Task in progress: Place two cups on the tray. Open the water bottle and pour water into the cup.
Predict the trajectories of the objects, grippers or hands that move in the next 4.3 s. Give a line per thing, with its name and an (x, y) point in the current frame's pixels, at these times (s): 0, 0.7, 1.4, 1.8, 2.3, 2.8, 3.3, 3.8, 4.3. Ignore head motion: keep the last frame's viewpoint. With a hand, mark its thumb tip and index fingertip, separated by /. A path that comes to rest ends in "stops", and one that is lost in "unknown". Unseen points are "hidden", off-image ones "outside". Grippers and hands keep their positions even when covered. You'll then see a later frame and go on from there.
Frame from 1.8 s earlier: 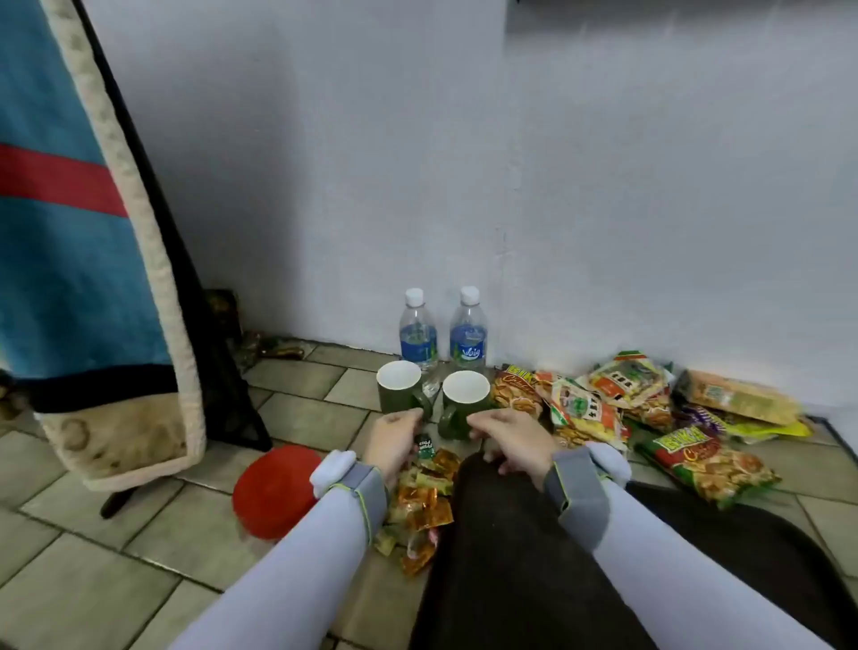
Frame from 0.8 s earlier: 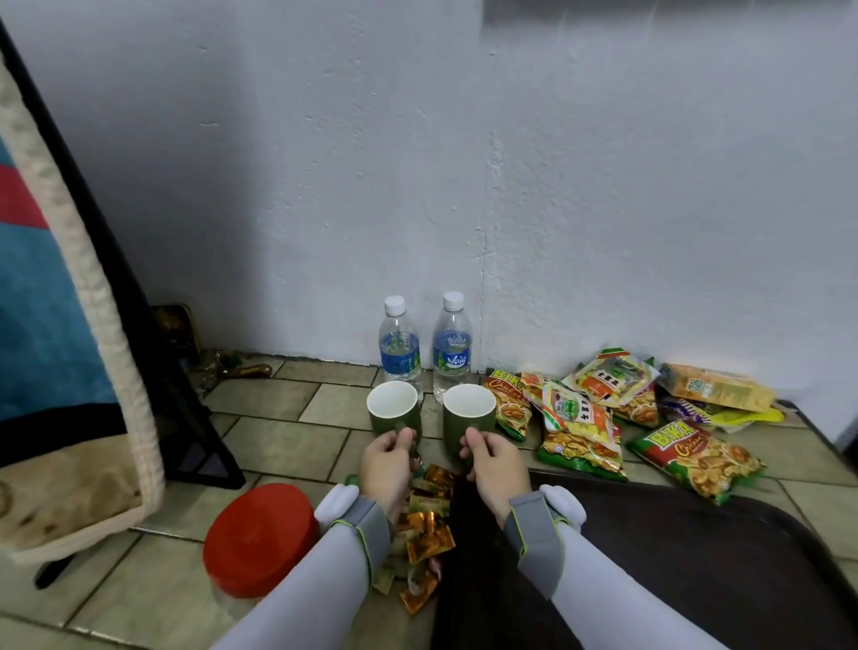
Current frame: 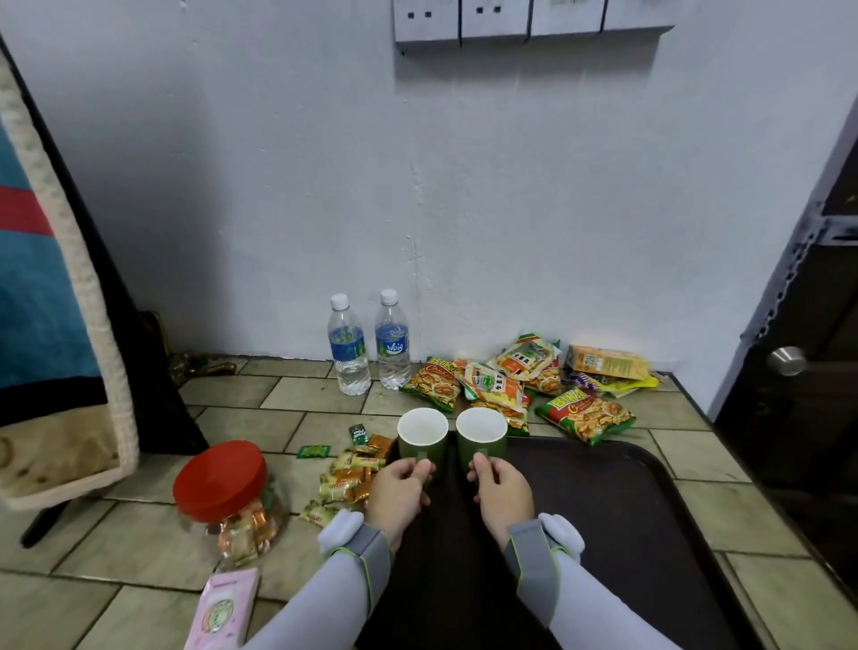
water bottle with blue label: (347, 346) (347, 346) (347, 346) (347, 346) (349, 346) (365, 348) (392, 379) (400, 393) (367, 384)
white bottle cap: (339, 302) (339, 302) (339, 302) (339, 302) (341, 305) (373, 290) (405, 317) (447, 353) (415, 343)
left hand: (425, 461)/(437, 468) (425, 461)/(436, 469) (364, 364)/(363, 365) (362, 345)/(315, 337) (370, 347)/(347, 336) (384, 356)/(357, 318) (412, 407)/(404, 346) (426, 434)/(416, 361) (380, 420)/(379, 352)
right hand: (477, 454)/(467, 472) (470, 458)/(463, 480) (410, 352)/(412, 352) (376, 339)/(380, 338) (371, 334)/(375, 335) (375, 274)/(388, 293) (426, 300)/(435, 320) (445, 324)/(467, 369) (405, 320)/(423, 358)

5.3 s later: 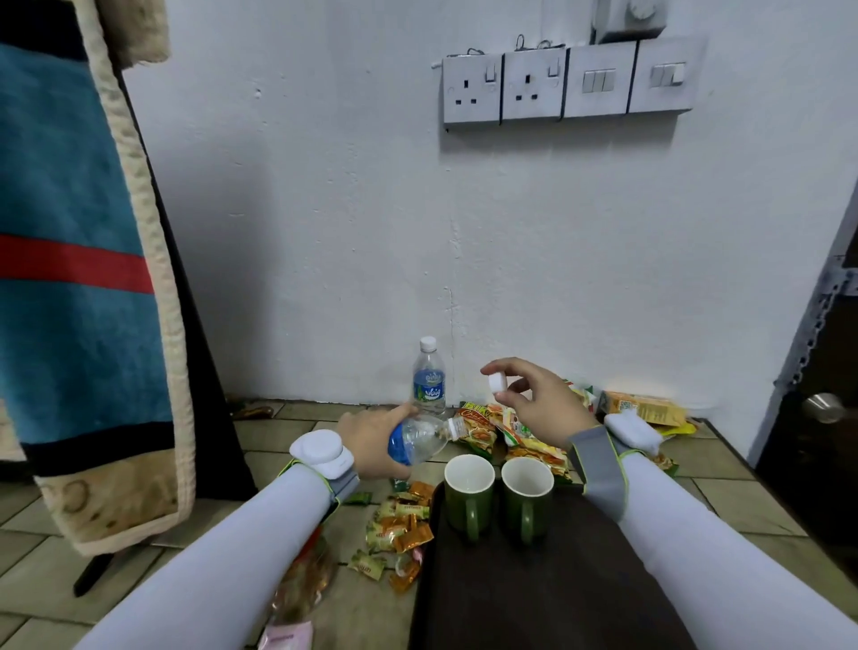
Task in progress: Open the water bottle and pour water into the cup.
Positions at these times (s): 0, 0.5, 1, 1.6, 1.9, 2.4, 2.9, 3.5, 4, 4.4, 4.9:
water bottle with blue label: (409, 441) (410, 450) (407, 450) (447, 461) (459, 466) (461, 458) (474, 454) (470, 435) (444, 443) (453, 449) (459, 454)
white bottle cap: (497, 383) (498, 382) (508, 392) (532, 404) (546, 411) (553, 413) (541, 399) (521, 428) (539, 527) (553, 601) (535, 470)
left hand: (414, 471)/(420, 407) (406, 474)/(420, 416) (403, 474)/(414, 419) (456, 494)/(456, 427) (457, 489)/(469, 428) (457, 482)/(469, 424) (498, 482)/(479, 426) (489, 472)/(480, 406) (465, 480)/(450, 418) (468, 482)/(459, 423) (476, 487)/(469, 423)
right hand: (500, 391)/(480, 373) (497, 391)/(480, 370) (505, 402)/(490, 379) (530, 416)/(514, 393) (544, 422)/(527, 399) (551, 424)/(533, 402) (544, 410)/(532, 385) (523, 356)/(547, 400) (498, 640)/(475, 566) (555, 596)/(539, 576) (534, 480)/(528, 462)

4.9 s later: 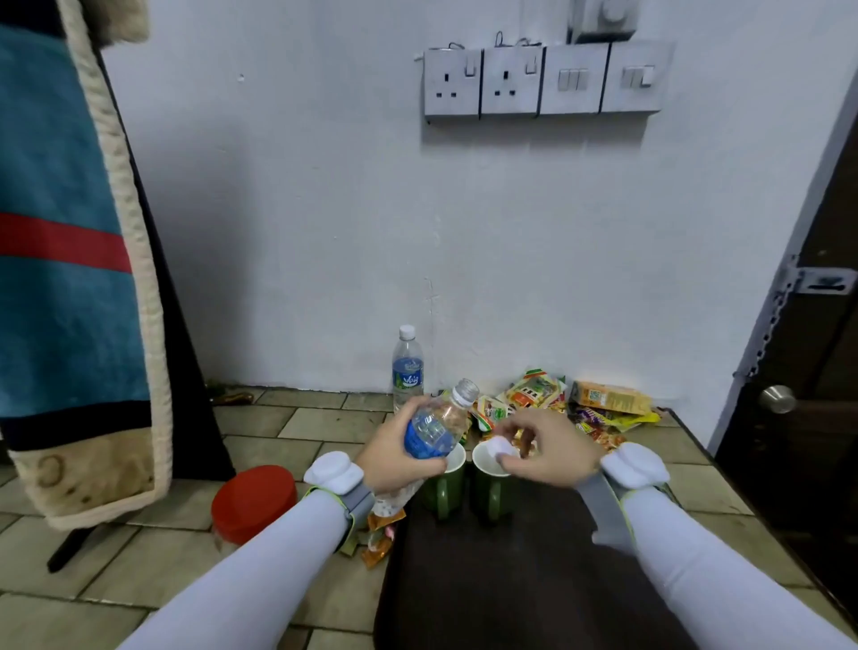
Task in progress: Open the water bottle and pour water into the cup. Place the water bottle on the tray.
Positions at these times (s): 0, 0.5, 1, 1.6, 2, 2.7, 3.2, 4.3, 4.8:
water bottle with blue label: (430, 434) (426, 419) (427, 419) (420, 434) (418, 432) (437, 506) (430, 501) stops
white bottle cap: (500, 449) (475, 377) (476, 378) (480, 416) (469, 411) (440, 435) (429, 442) stops
water bottle with blue label: (408, 370) (408, 370) (408, 370) (408, 370) (408, 370) (408, 370) (408, 370) (425, 350) (511, 426)
left hand: (445, 465)/(440, 406) (438, 453)/(439, 388) (438, 452)/(439, 386) (434, 464)/(435, 398) (429, 455)/(428, 393) (450, 528)/(444, 448) (386, 456)/(397, 410) (362, 402)/(362, 382) (405, 415)/(408, 396)
right hand: (499, 458)/(494, 442) (480, 385)/(469, 363) (478, 357)/(496, 376) (470, 396)/(495, 434) (461, 394)/(483, 431) (451, 399)/(476, 429) (429, 366)/(437, 378) (411, 344)/(434, 314) (491, 418)/(515, 368)

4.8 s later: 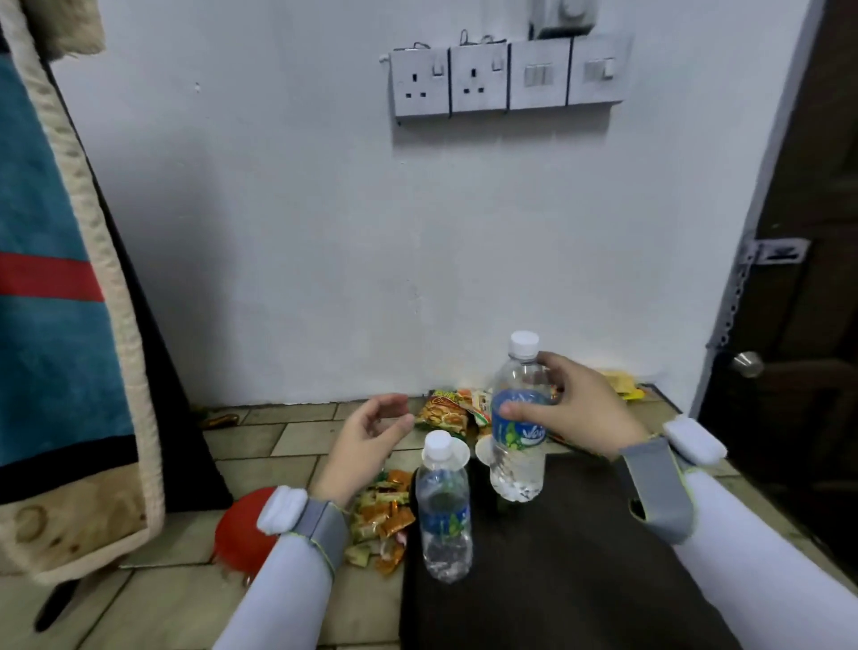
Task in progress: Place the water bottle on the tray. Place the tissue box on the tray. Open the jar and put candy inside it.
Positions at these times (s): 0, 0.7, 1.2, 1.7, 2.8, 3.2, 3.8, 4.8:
water bottle with blue label: (519, 420) (501, 509) stops
pink tissue pack: hidden hidden outside outside (456, 624) hidden hidden hidden
clear candy jar: (285, 571) (285, 571) (285, 571) (285, 571) (285, 571) (285, 571) (270, 586) (293, 585)
left hand: (409, 420)/(409, 400) (381, 455)/(382, 433) (276, 494)/(279, 471) (176, 594)/(180, 569) (328, 503)/(333, 483) (250, 516)/(259, 496) (270, 600)/(243, 514) (277, 617)/(264, 541)
right hand: (499, 414)/(514, 361) (477, 513)/(502, 422) (316, 500)/(323, 452) outside/(260, 633) outside/(448, 567) (296, 555)/(307, 516) (204, 546)/(257, 504) (200, 583)/(245, 502)

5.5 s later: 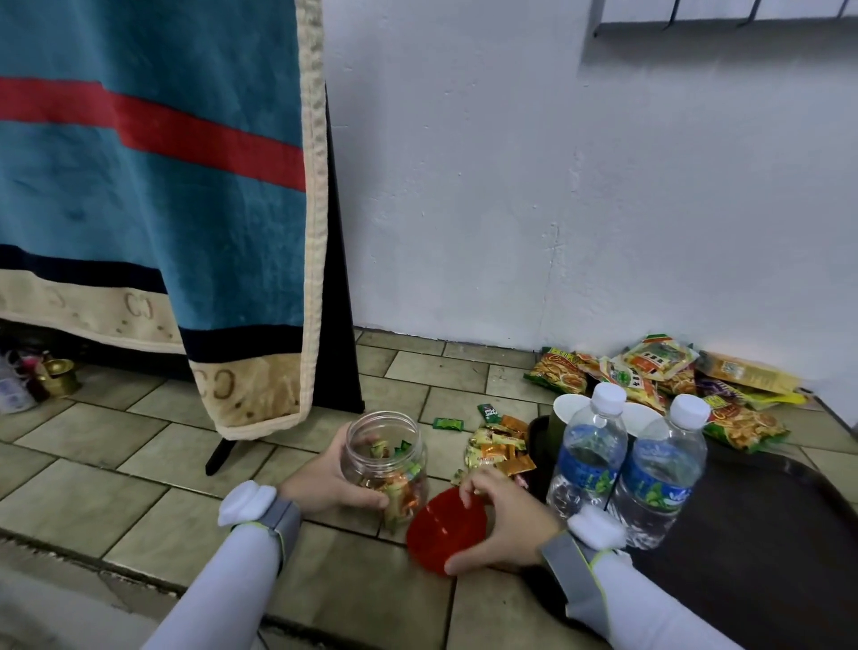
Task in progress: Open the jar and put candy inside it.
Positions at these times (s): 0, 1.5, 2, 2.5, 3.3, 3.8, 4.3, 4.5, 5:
clear candy jar: (386, 469) (411, 465) (409, 464) (405, 465) (403, 470) (410, 464) stops
red jar lid: (448, 531) (449, 556) stops
handful of wrapped candies: (487, 453) (469, 444) (438, 383) (416, 411) (406, 467) stops
handful of wrapped candies: (513, 453) (513, 453) (513, 453) (513, 453) (513, 453) (477, 458) (456, 441) (455, 439) (433, 421)
left hand: (388, 511)/(381, 430) (412, 508)/(401, 425) (406, 507)/(396, 426) (410, 508)/(394, 425) (417, 503)/(388, 420) (404, 509)/(397, 426) (407, 507)/(395, 423) stops
right hand: (448, 568)/(465, 510) (458, 429)/(467, 438) (441, 360)/(444, 377) (402, 377)/(419, 382) (351, 421)/(392, 356) (469, 450)/(478, 434) (439, 446)/(440, 417) (438, 441)/(445, 432) (457, 424)/(465, 439)

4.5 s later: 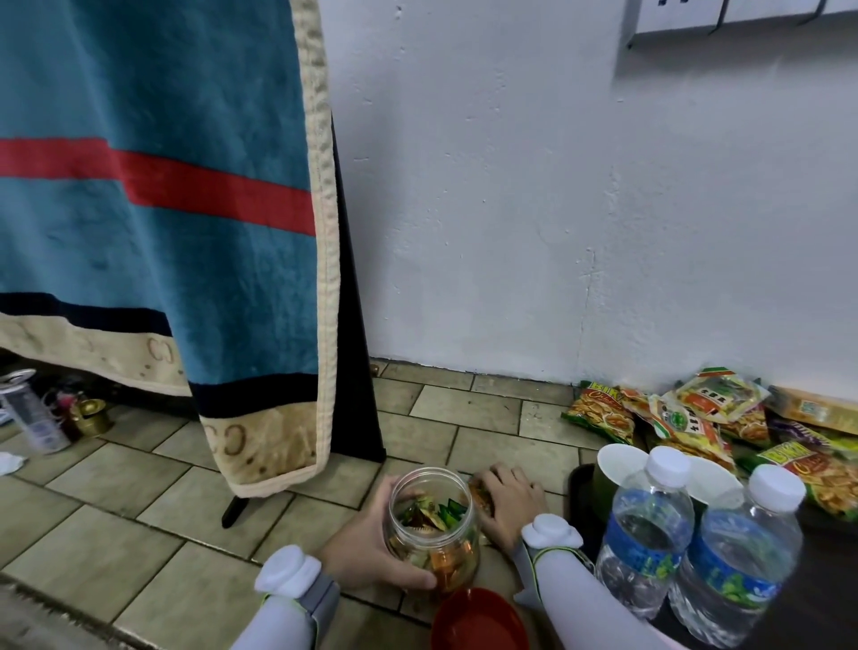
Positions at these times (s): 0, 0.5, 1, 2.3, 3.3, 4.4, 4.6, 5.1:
red jar lid: (479, 629) (479, 629) (479, 629) (479, 629) (479, 629) (525, 518) (478, 455) (430, 505)
handful of wrapped candies: (484, 496) (458, 478) (426, 456) (428, 518) stops
right hand: (465, 497)/(474, 482) (486, 476)/(496, 491) (409, 437)/(431, 457) (510, 504)/(515, 498) (420, 469)/(410, 433) (509, 472)/(504, 466) (474, 427)/(479, 410) (413, 528)/(423, 483)

